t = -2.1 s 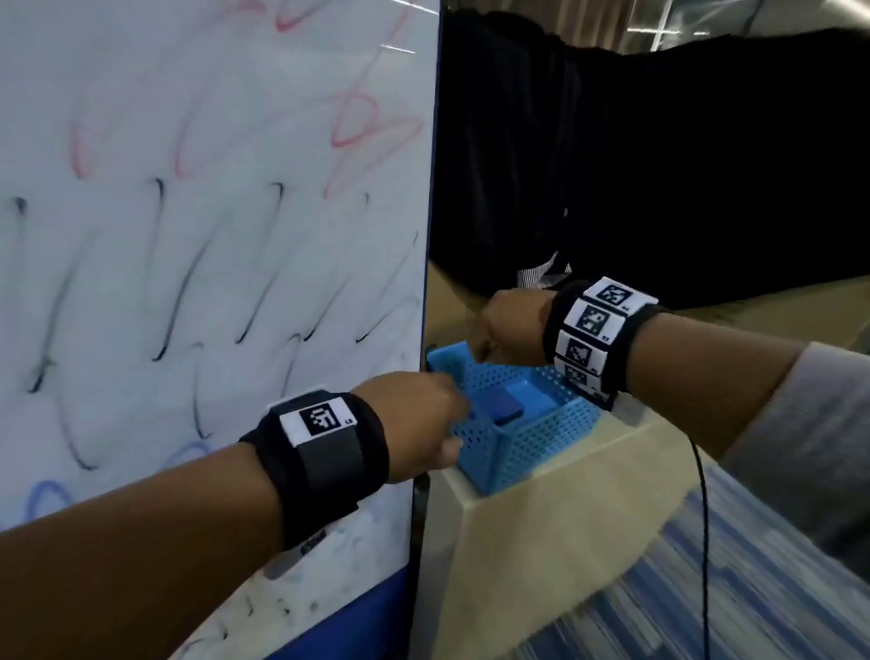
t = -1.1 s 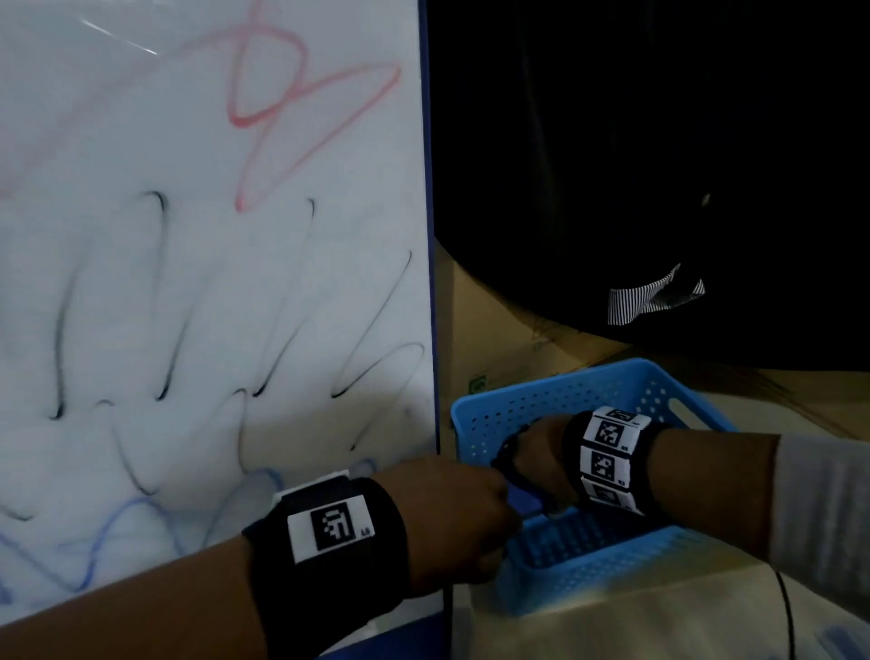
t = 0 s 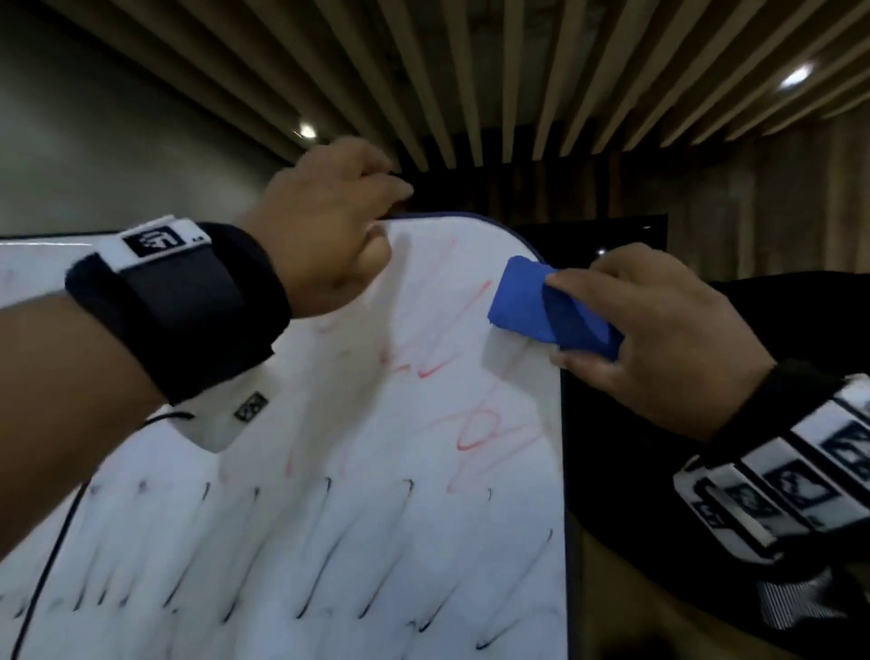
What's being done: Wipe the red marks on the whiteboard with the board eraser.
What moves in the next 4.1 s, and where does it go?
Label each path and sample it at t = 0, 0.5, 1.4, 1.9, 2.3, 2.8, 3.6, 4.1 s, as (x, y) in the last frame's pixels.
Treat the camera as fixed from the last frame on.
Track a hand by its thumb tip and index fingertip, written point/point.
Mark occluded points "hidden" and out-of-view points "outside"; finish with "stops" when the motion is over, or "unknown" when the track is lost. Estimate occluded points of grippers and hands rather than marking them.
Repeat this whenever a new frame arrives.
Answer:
blue board eraser: (555, 309) (569, 317) (502, 406) (453, 355) (485, 343) (413, 276) (371, 391) (428, 301)
left hand: (384, 229)/(397, 193) (293, 244)/(305, 217) (282, 258)/(315, 206) (294, 258)/(316, 204) (293, 248)/(318, 198) (272, 253)/(302, 207) (258, 251)/(287, 204) (224, 257)/(256, 210)
right hand: (563, 362)/(558, 278) (588, 372)/(582, 307) (530, 454)/(542, 397) (501, 400)/(506, 345) (525, 393)/(533, 334) (459, 330)/(460, 269) (444, 431)/(414, 383) (487, 352)/(478, 291)

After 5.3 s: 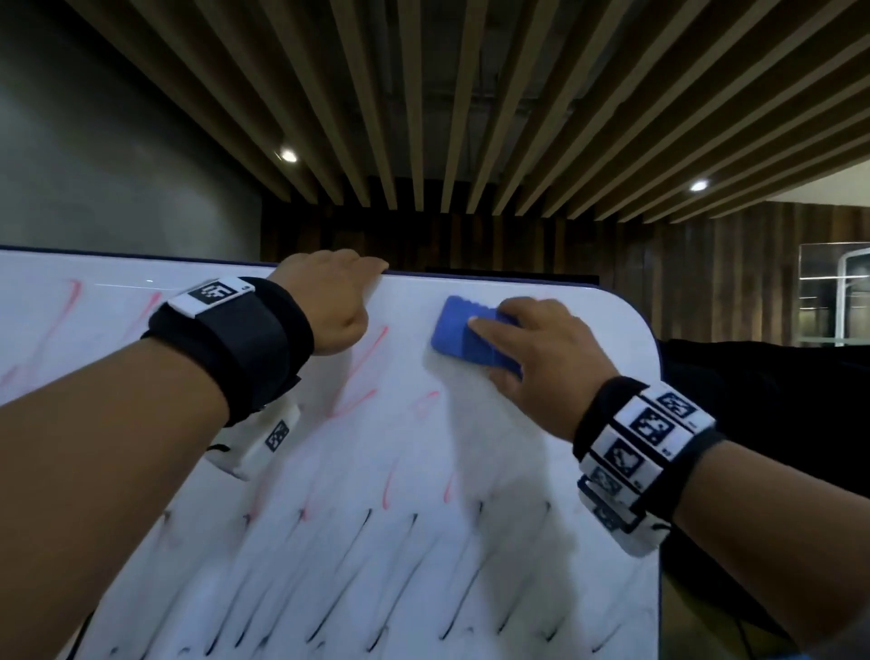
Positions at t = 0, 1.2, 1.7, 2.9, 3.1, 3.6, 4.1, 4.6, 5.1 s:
blue board eraser: (480, 336) (466, 473) (508, 364) (452, 331) (369, 450) (409, 372) (420, 339) (388, 436) (391, 351)
left hand: (353, 302)/(377, 254) (349, 309)/(367, 254) (348, 312)/(364, 263) (235, 299)/(278, 245) (241, 300)/(278, 244) (241, 304)/(278, 246) (240, 306)/(274, 250) (247, 301)/(277, 247) (237, 299)/(276, 245)
right hand: (497, 369)/(484, 325) (492, 499)/(463, 465) (524, 402)/(512, 355) (464, 374)/(450, 325) (409, 485)/(361, 447) (434, 410)/(405, 370) (448, 378)/(416, 336) (423, 454)/(383, 432) (417, 384)/(387, 347)

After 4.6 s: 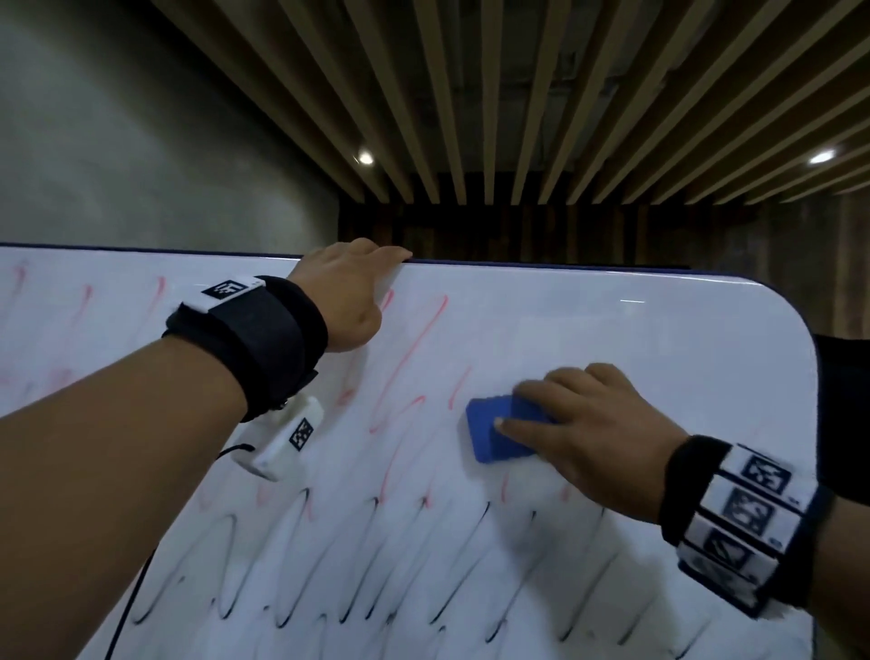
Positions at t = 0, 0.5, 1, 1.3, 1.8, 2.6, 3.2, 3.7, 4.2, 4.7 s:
blue board eraser: (511, 427) (514, 342) (475, 315) (484, 292) (416, 412) (396, 331) (379, 399) (452, 438) (516, 444) (391, 406)
left hand: (377, 294)/(401, 241) (369, 292)/(400, 239) (342, 286)/(394, 244) (303, 286)/(355, 244) (298, 290)/(342, 237) (298, 291)/(335, 239) (291, 288)/(339, 248) (289, 291)/(337, 239) (244, 280)/(299, 249) (227, 281)/(268, 246)
right hand: (548, 447)/(508, 422) (542, 376)/(511, 338) (496, 350)/(470, 308) (505, 322)/(480, 279) (452, 431)/(411, 409) (428, 358)/(395, 324) (412, 428)/(377, 392) (471, 483)/(447, 432) (518, 491)/(516, 437) (415, 457)/(392, 402)

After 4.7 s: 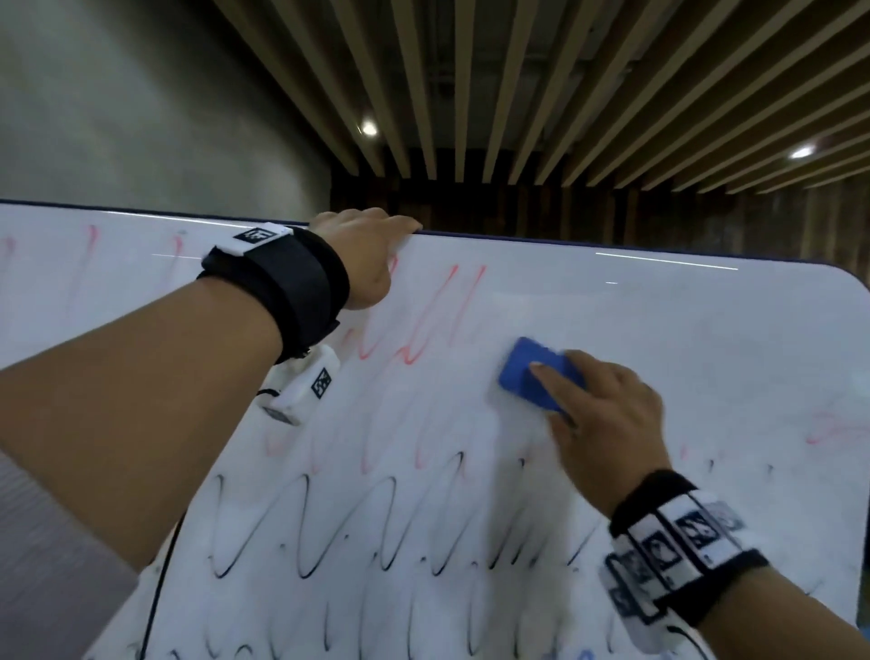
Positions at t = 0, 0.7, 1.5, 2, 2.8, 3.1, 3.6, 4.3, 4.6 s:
blue board eraser: (542, 377) (476, 336) (447, 288) (444, 313) (460, 354) (420, 415) (431, 332) (370, 401) (365, 401)
left hand: (386, 257)/(414, 223) (383, 259)/(414, 213) (387, 259)/(410, 213) (384, 261)/(410, 218) (384, 255)/(404, 226) (376, 254)/(407, 222) (313, 254)/(360, 221) (286, 252)/(331, 220) (277, 254)/(325, 210)
right hand: (568, 422)/(547, 373) (501, 380)/(477, 330) (472, 330)/(445, 282) (472, 344)/(440, 304) (494, 382)/(458, 356) (460, 437)/(419, 412) (458, 367)/(430, 329) (412, 423)/(367, 399) (399, 424)/(357, 395)

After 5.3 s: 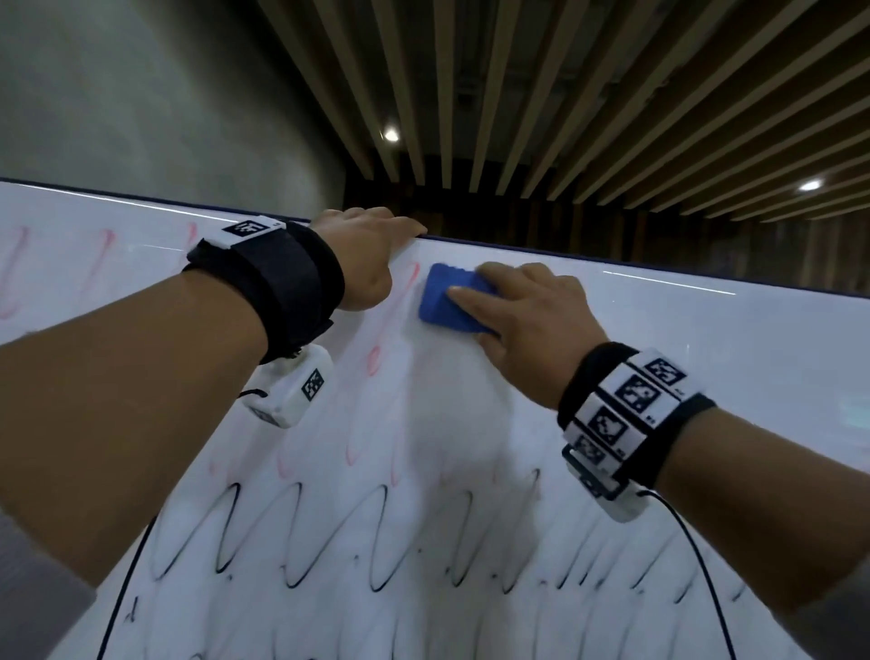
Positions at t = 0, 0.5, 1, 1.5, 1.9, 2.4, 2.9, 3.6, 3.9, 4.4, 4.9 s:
blue board eraser: (461, 301) (501, 421) (495, 446) (483, 456) (534, 443) (509, 419) (462, 382) (428, 292) (443, 267) (452, 380) (530, 367)
left hand: (377, 266)/(418, 222) (373, 262)/(419, 222) (376, 262)/(420, 215) (369, 260)/(418, 222) (289, 254)/(348, 218) (278, 260)/(341, 210) stops
right hand: (484, 333)/(462, 289) (525, 463)/(503, 416) (518, 489)/(498, 443) (505, 503)/(484, 455) (544, 488)/(533, 439) (519, 462)/(509, 414) (473, 432)/(458, 378) (441, 335)/(426, 284) (459, 301)/(440, 251) (477, 419)/(444, 374) (532, 411)/(528, 356)

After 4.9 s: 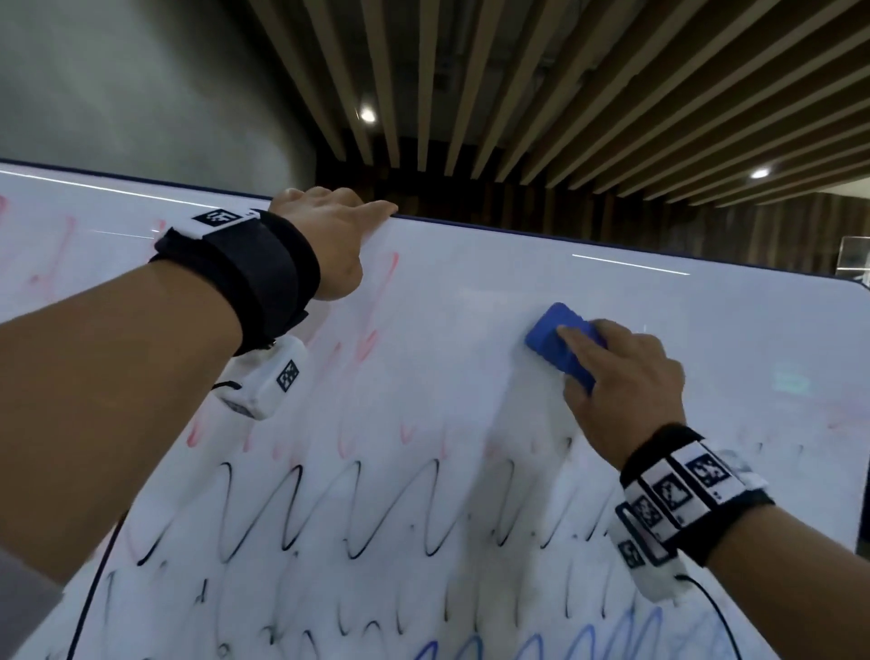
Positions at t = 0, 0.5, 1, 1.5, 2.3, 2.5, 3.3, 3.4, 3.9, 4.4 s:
blue board eraser: (568, 346) (567, 357) (493, 357) (439, 360) (396, 354) (417, 303) (420, 268) (426, 271) (508, 412) (312, 367)
left hand: (335, 253)/(386, 195) (337, 255)/(388, 203) (332, 254)/(385, 205) (227, 228)/(276, 193) (230, 237)/(278, 180) (230, 238)/(278, 183) (230, 239)/(279, 187) (229, 238)/(279, 186) stops
right hand: (572, 385)/(566, 336) (574, 396)/(568, 347) (508, 399)/(494, 350) (457, 404)/(439, 354) (418, 391)/(387, 347) (438, 339)/(415, 293) (434, 302)/(420, 252) (433, 305)/(423, 253) (503, 446)/(510, 398) (329, 407)/(306, 357)

